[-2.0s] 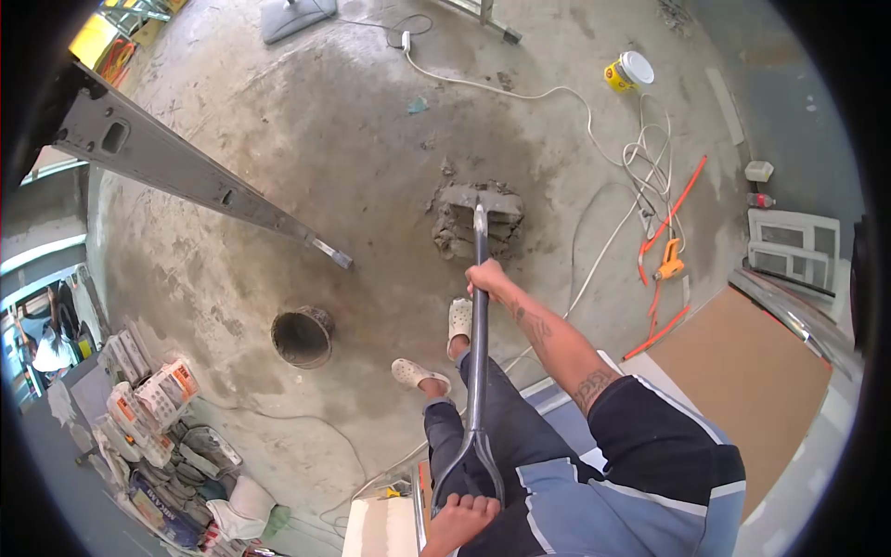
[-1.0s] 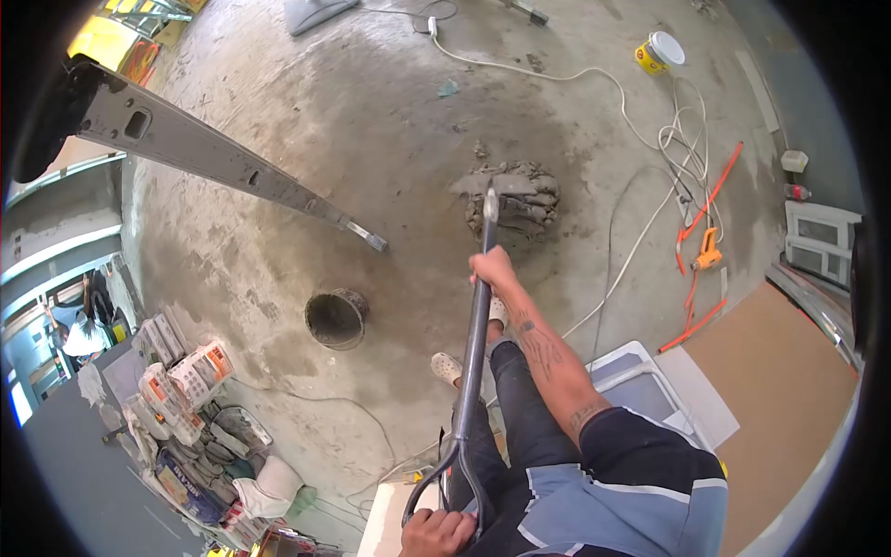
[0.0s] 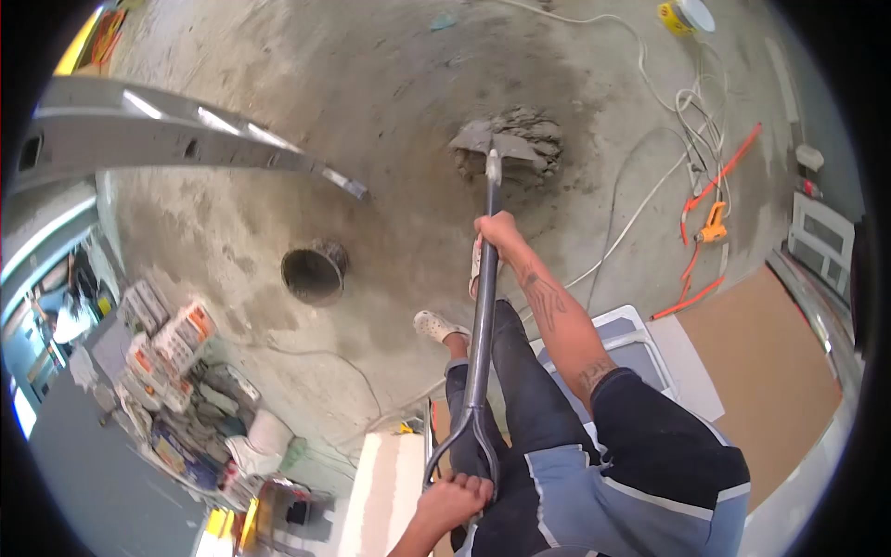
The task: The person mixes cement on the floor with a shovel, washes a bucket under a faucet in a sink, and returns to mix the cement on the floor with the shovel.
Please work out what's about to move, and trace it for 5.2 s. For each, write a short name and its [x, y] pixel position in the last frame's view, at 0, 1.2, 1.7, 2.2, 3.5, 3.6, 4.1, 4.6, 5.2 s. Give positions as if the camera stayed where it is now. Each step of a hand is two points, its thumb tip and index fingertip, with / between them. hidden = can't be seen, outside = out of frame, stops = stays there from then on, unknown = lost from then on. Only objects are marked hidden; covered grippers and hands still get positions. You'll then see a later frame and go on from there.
metal shovel with D-handle: [486, 290] [535, 268] [483, 295] [429, 323] [374, 338] [394, 315] [406, 334] [533, 301] [463, 329]
left hand: [477, 495]/[477, 490] [460, 477]/[463, 474] [401, 491]/[399, 490] [341, 489]/[337, 490] [288, 440]/[302, 452] [307, 419]/[321, 431] [346, 475]/[363, 480] [499, 483]/[505, 475] [390, 487]/[387, 486]
right hand: [479, 225]/[480, 229] [533, 190]/[531, 193] [494, 216]/[496, 220] [458, 238]/[460, 242] [385, 300]/[385, 304] [407, 273]/[405, 275] [416, 265]/[417, 268] [516, 218]/[520, 226] [480, 251]/[482, 256]

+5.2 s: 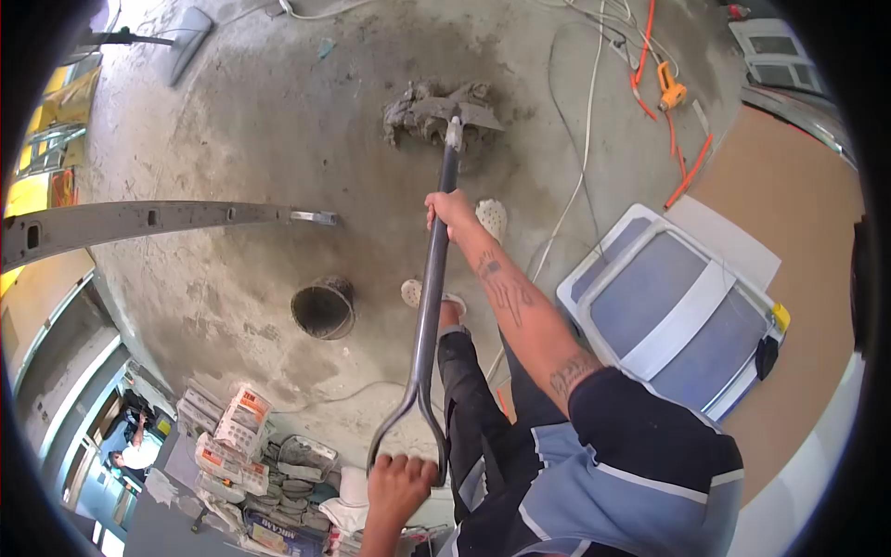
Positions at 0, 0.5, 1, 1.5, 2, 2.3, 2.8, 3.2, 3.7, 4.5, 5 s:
metal shovel with D-handle: [434, 272] [420, 306] [361, 325] [359, 343] [309, 236] [451, 243] [443, 278] [429, 308] [400, 316] [391, 369] [382, 420]
left hand: [429, 469]/[425, 469] [403, 485]/[400, 486] [362, 496]/[357, 503] [309, 475]/[329, 484] [230, 373]/[246, 385] [473, 451]/[475, 444] [439, 452]/[439, 449] [416, 479]/[416, 481] [394, 494]/[390, 486] outside outside
right hand: [428, 201]/[432, 203] [417, 232]/[419, 236] [365, 240]/[369, 247] [357, 306]/[359, 305] [332, 180]/[332, 181] [427, 185]/[432, 189] [438, 223]/[441, 223] [426, 242]/[426, 245] [400, 236]/[404, 237] [371, 237]/[375, 247] [367, 306]/[375, 311]

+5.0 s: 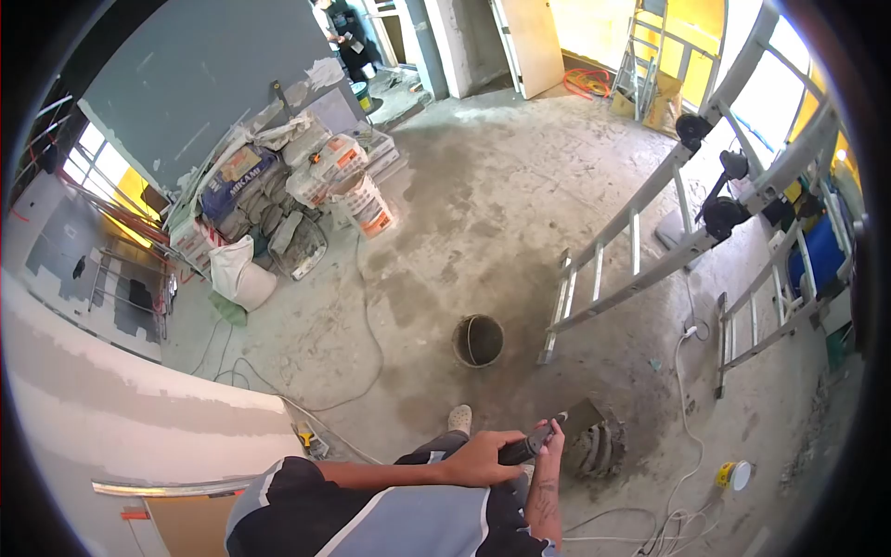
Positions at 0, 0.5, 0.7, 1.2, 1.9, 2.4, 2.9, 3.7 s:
metal shovel with D-handle: [542, 434] [516, 424] [531, 434] [567, 421] [523, 408] [509, 392] [578, 461] [541, 431]
left hand: [522, 467]/[525, 446] [480, 439]/[487, 421] [499, 443]/[501, 426] [560, 443]/[546, 438] [481, 401]/[472, 398] [472, 367]/[465, 366] [478, 361]/[480, 352] [482, 335]/[465, 340]
right hand: [554, 415]/[547, 418] [541, 411]/[540, 409] [551, 410]/[548, 411] [571, 398]/[563, 402] [541, 400]/[535, 404] [528, 393]/[522, 396] [572, 431]/[571, 435] [532, 443]/[534, 446]

